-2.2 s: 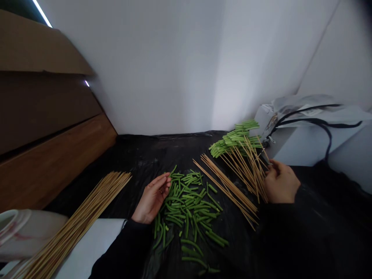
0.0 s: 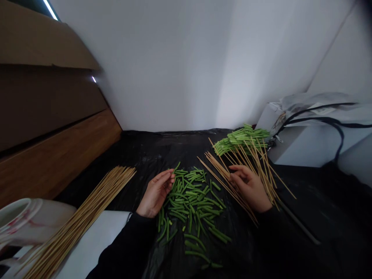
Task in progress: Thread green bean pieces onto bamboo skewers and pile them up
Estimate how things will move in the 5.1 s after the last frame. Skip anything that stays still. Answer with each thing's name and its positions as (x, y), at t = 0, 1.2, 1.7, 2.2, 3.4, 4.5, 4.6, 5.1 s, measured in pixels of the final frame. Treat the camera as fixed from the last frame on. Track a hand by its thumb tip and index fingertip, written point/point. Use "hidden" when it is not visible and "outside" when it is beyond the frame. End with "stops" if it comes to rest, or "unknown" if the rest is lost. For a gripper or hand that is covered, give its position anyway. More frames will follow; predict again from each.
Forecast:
bamboo skewer: (230, 174) (223, 187) (223, 186) (219, 190) (241, 205) (231, 201) (233, 201) (230, 201)
curved green bean piece: hidden hidden (167, 194) (167, 181) (146, 191) stops
green bean piece: hidden hidden hidden hidden (175, 180) (181, 191) (185, 192) (179, 181)
left hand: (172, 175)/(173, 170) (164, 182)/(162, 188) (171, 196)/(169, 195) (173, 176)/(173, 173) (177, 179)/(178, 171) (190, 192)/(193, 182) (191, 192)/(195, 189) (180, 182)/(182, 177)
right hand: (232, 174)/(229, 168) (225, 189)/(214, 179) (222, 189)/(213, 179) (218, 193)/(209, 183) (222, 193)/(208, 183) (198, 194)/(193, 188) (198, 195)/(193, 188) (205, 193)/(194, 183)

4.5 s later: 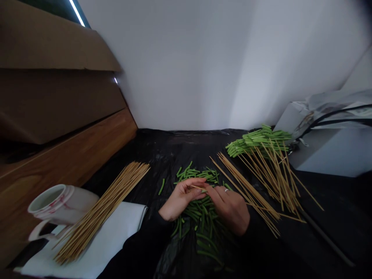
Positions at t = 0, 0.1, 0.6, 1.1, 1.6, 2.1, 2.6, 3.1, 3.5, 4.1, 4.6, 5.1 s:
bamboo skewer: (247, 205) (250, 204) (246, 204) (248, 205) (250, 207) (251, 208) (249, 212) (250, 212) (249, 213) (244, 215) (243, 220) (241, 207)
green bean piece: (195, 189) (199, 191) (193, 180) (194, 180) (195, 181) (195, 181) (196, 180) (196, 182) (198, 181) (200, 182) (201, 183) (194, 180)
left hand: (203, 191)/(206, 182) (204, 191)/(208, 188) (193, 180)/(195, 176) (194, 182)/(195, 176) (194, 182)/(195, 177) (194, 183)/(194, 178) (195, 184)/(195, 180) (196, 185)/(196, 181) (197, 185)/(197, 180) (198, 185)/(200, 185) (200, 186)/(202, 187) (195, 181)/(197, 181)
right hand: (212, 194)/(206, 188) (212, 195)/(206, 187) (219, 194)/(208, 182) (218, 195)/(207, 184) (219, 194)/(208, 183) (218, 195)/(208, 184) (218, 197)/(207, 187) (217, 198)/(208, 188) (216, 197)/(207, 189) (216, 197)/(210, 201) (212, 198)/(210, 202) (214, 194)/(211, 197)

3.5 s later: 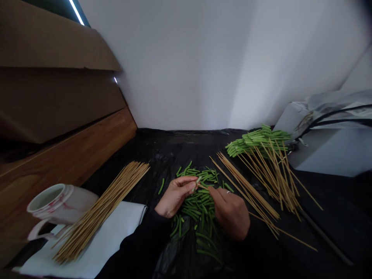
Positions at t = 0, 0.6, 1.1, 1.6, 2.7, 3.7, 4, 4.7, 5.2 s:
bamboo skewer: (249, 212) (244, 214) (244, 219) (242, 206) (240, 207) (238, 210) (236, 213) (236, 211) (245, 200)
green bean piece: (198, 181) (200, 182) (201, 182) (195, 179) (202, 182) (207, 187) (207, 187) (207, 186) (216, 178)
left hand: (197, 184)/(198, 180) (199, 184)/(201, 185) (200, 185)/(202, 186) (196, 180)/(198, 181) (200, 185)/(202, 187) (206, 190)/(206, 192) (206, 191)/(207, 193) (206, 190)/(208, 191) (186, 176)/(186, 182)
right hand: (216, 197)/(207, 188) (216, 197)/(210, 201) (213, 198)/(210, 201) (215, 193)/(211, 196) (216, 195)/(214, 203) (213, 195)/(213, 204) (209, 195)/(211, 203) (212, 195)/(211, 201) (222, 185)/(219, 184)

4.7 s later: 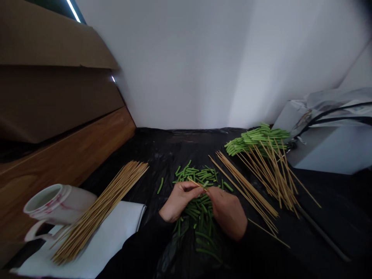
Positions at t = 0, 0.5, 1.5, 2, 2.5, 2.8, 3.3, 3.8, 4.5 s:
bamboo skewer: (234, 209) (243, 198) (243, 201) (242, 202) (239, 202) stops
green bean piece: (205, 185) (214, 177) (211, 180) (210, 181) (208, 185) stops
left hand: (204, 189)/(206, 190) (184, 175)/(184, 181) (189, 181)/(187, 181) (186, 179)/(186, 178) (188, 177)/(190, 172) stops
right hand: (210, 194)/(209, 200) (220, 183)/(217, 183) (216, 186)/(214, 188) (216, 187)/(214, 189) (214, 190)/(210, 191) stops

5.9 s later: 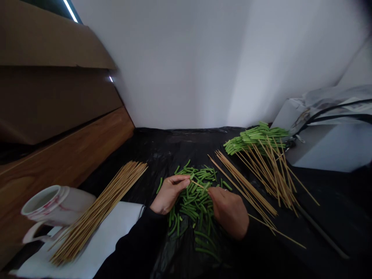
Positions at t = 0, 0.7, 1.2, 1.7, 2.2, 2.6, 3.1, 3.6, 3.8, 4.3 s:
green bean piece: (192, 178) (195, 181) (199, 185) (206, 181) (207, 180) (206, 180) (204, 183) (204, 185) stops
left hand: (192, 182)/(191, 177) (194, 185)/(194, 181) (198, 190)/(198, 187) (187, 176)/(188, 174) (195, 186)/(193, 185) (193, 188)/(194, 187) (191, 179)/(192, 174) (191, 179)/(194, 174) (190, 178)/(194, 176) (191, 180)/(194, 177)
right hand: (214, 195)/(210, 200) (212, 196)/(209, 203) (210, 196)/(209, 204) (215, 189)/(212, 193) (215, 187)/(213, 190) (215, 187)/(212, 190) (213, 190)/(209, 192) (214, 192)/(210, 195) (214, 192)/(210, 196) (214, 194)/(210, 198)

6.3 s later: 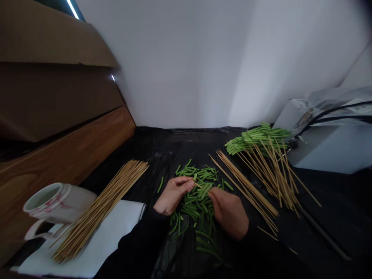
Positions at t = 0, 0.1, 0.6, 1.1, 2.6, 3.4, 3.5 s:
bamboo skewer: (238, 213) (238, 213) (237, 213) (236, 212) (235, 203) stops
green bean piece: (206, 191) (207, 191) (206, 190) (205, 190) (205, 182) (202, 185) (202, 185)
green bean piece: (203, 189) (204, 189) (203, 189) (203, 189) (203, 181) (199, 183) (199, 183)
green bean piece: hidden hidden hidden hidden (178, 181) (184, 174) (185, 174)
left hand: (195, 182)/(195, 181) (196, 183)/(196, 181) (197, 184)/(196, 183) (199, 186)/(199, 186) (179, 180)/(182, 179) (185, 175)/(187, 171) (186, 175)/(188, 172)
right hand: (212, 194)/(211, 202) (211, 194)/(211, 203) (211, 195)/(210, 203) (209, 195)/(209, 203) (214, 190)/(210, 192) (212, 192)/(207, 193) (212, 192)/(207, 193)

